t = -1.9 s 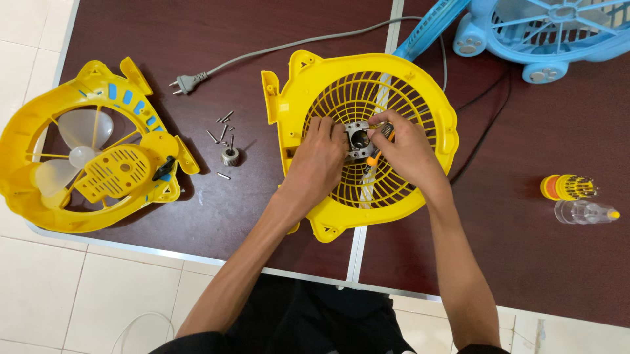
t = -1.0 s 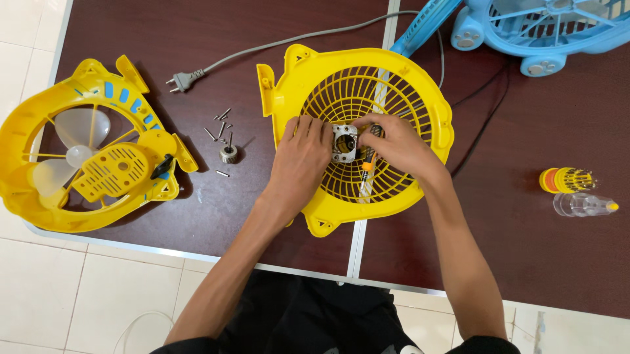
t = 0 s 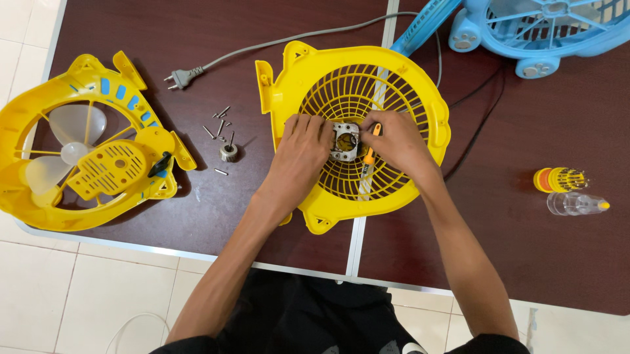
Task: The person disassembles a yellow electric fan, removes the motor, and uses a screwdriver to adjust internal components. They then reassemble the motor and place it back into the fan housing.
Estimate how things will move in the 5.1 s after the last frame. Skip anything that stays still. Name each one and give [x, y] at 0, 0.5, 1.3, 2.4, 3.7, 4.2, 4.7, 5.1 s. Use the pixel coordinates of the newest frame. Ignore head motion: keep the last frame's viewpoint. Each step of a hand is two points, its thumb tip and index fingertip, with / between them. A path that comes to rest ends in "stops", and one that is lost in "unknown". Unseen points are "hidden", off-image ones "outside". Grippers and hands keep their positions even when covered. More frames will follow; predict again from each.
orange and black screwdriver: [371, 150] [385, 131] [293, 166] [199, 197] [247, 151] [249, 162] [259, 173] [286, 171]
black motor bearing bracket: hidden [375, 106] [280, 139] [178, 173] [157, 174] stops
metal rotor with shaft: [228, 151] [228, 151] hidden hidden hidden [208, 154] [230, 144] [258, 142]
small black spacer washer: hidden hidden hidden hidden hidden hidden [223, 141] [249, 141]
left hand: [318, 148]/[326, 133] [320, 146]/[330, 130] [270, 180]/[246, 130] [155, 207]/[144, 190] [225, 156]/[219, 152] [204, 150]/[198, 147] [206, 143]/[209, 136] [245, 149]/[226, 118]
right hand: [364, 134]/[364, 127] [382, 100]/[384, 94] [276, 138]/[278, 133] [174, 182]/[178, 172] [235, 138]/[239, 132] [229, 140]/[227, 128] [232, 167]/[235, 134] [260, 166]/[262, 127]

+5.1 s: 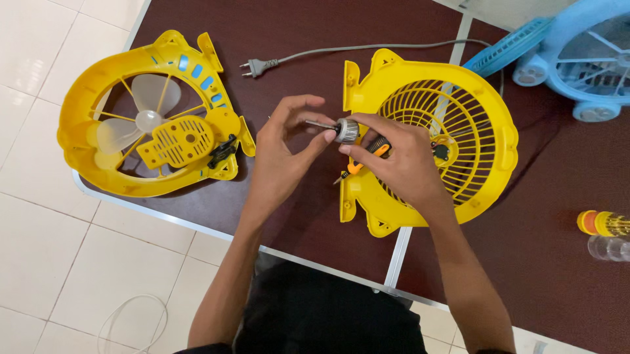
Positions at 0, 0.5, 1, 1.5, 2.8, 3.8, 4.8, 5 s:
orange and black screwdriver: [363, 161] [391, 170] [403, 172] [400, 168] [405, 180] [403, 184] [397, 188] [399, 189]
metal rotor with shaft: [345, 130] [375, 136] [389, 135] [379, 129] [381, 135] [384, 139] stops
small black spacer washer: [336, 128] [365, 134] [380, 132] [367, 128] [368, 134] [371, 137] hidden hidden
left hand: [332, 135]/[321, 104] [360, 136]/[353, 100] [376, 135]/[372, 113] [360, 132]/[360, 126] [360, 139]/[360, 130] [363, 142]/[363, 134] [374, 144]/[372, 130] [372, 148]/[369, 136]
right hand: [341, 152]/[349, 117] [371, 158]/[380, 124] [383, 157]/[390, 127] [391, 143]/[393, 126] [396, 141]/[397, 136] [398, 142]/[399, 137] [400, 144]/[399, 141] [401, 145]/[399, 143]

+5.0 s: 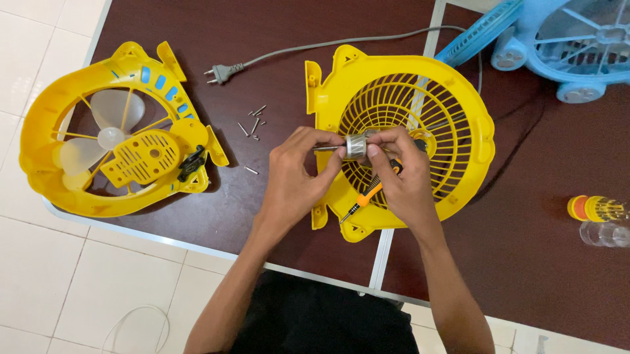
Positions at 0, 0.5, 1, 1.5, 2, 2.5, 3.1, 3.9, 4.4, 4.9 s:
orange and black screwdriver: [371, 193] [374, 192] [377, 192] [357, 194] [331, 197] [326, 200] [287, 209] [274, 213] [260, 219] [257, 222]
metal rotor with shaft: [355, 147] [361, 145] [365, 145] [342, 145] [312, 151] [306, 157] [251, 168] [241, 177] [230, 181] [224, 183]
small black spacer washer: hidden hidden [322, 146] [256, 161] hidden hidden hidden hidden hidden hidden
left hand: [339, 154]/[335, 141] [341, 151]/[337, 139] [324, 150]/[318, 141] [254, 167]/[246, 160] [252, 161]/[246, 159] [248, 168]/[246, 154] [216, 184]/[206, 178] [205, 190]/[200, 185] [196, 193]/[195, 186] [186, 191]/[187, 184]
right hand: [370, 148]/[369, 146] [377, 146]/[377, 142] [381, 146]/[379, 144] [359, 147]/[361, 144] [328, 151]/[331, 147] [322, 156]/[324, 153] [272, 167]/[267, 156] [255, 177]/[258, 173] [243, 182]/[244, 179] [243, 181]/[243, 185]

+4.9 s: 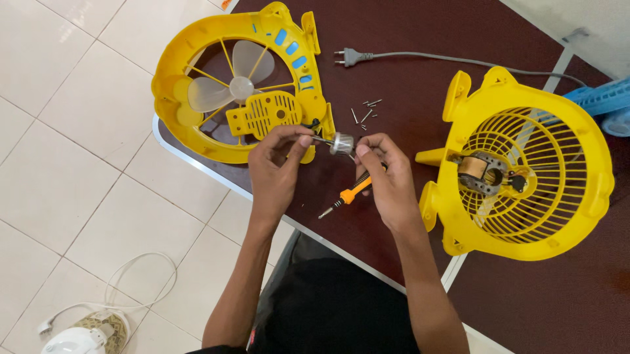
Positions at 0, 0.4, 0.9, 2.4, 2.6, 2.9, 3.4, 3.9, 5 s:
orange and black screwdriver: [356, 189] [346, 181] [318, 182] [346, 166] [350, 164] [352, 163] [351, 164] [353, 163] [354, 179]
metal rotor with shaft: [342, 144] [328, 133] [290, 131] [298, 132] [305, 132] [308, 133] [308, 132] [310, 131] [340, 130]
left hand: [309, 138]/[310, 133] [296, 131]/[294, 125] [257, 132]/[254, 127] [265, 133]/[263, 127] [275, 133]/[273, 128] [280, 134]/[278, 129] [279, 132]/[277, 127] [281, 131]/[279, 126] [337, 148]/[341, 138]
right hand: [360, 147]/[355, 151] [352, 145]/[353, 145] [306, 160]/[305, 147] [342, 141]/[345, 136] [349, 141]/[351, 135] [350, 139]/[351, 134] [354, 139]/[350, 132] [354, 140]/[354, 137] [357, 154]/[351, 139]

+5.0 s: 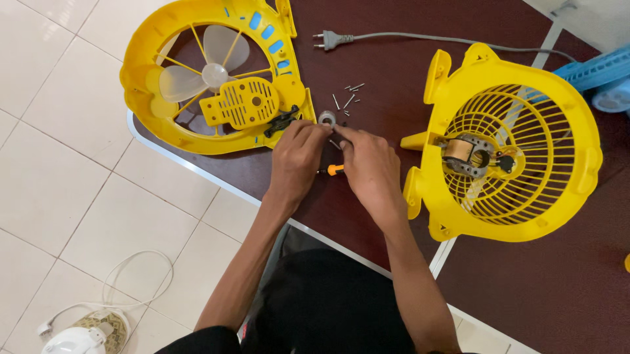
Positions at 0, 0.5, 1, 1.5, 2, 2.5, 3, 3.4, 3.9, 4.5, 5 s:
orange and black screwdriver: [343, 169] [353, 165] [368, 148] [431, 138] [508, 160] [555, 159] [570, 161] [565, 161] [566, 162] [555, 162] [558, 158]
metal rotor with shaft: [326, 120] [325, 104] [334, 99] stops
left hand: [322, 138]/[326, 128] [325, 138]/[326, 129] [325, 135]/[323, 126] [344, 126]/[345, 118] [454, 144]/[462, 130] [466, 164]/[496, 122] [460, 170]/[499, 126] [452, 156]/[497, 121] stops
right hand: [343, 144]/[337, 128] [353, 140]/[348, 138] [362, 127]/[362, 122] [438, 116]/[436, 106] [534, 132]/[516, 135] [550, 161]/[551, 152] [562, 160]/[565, 154] [555, 161]/[563, 157] [555, 161]/[562, 155] [548, 160]/[553, 158] [554, 157]/[558, 156]

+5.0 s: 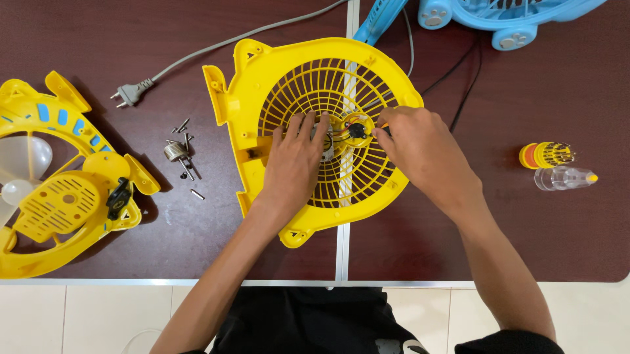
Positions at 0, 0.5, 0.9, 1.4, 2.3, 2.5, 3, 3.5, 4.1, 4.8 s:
right hand: [376, 132]/[381, 127] [372, 138]/[384, 128] [379, 142]/[383, 125] [380, 144]/[375, 115] [378, 145]/[382, 127] [368, 142]/[385, 118] [384, 150]/[379, 126] [385, 142]/[388, 127] [378, 133]/[384, 114] [370, 138]/[389, 118]

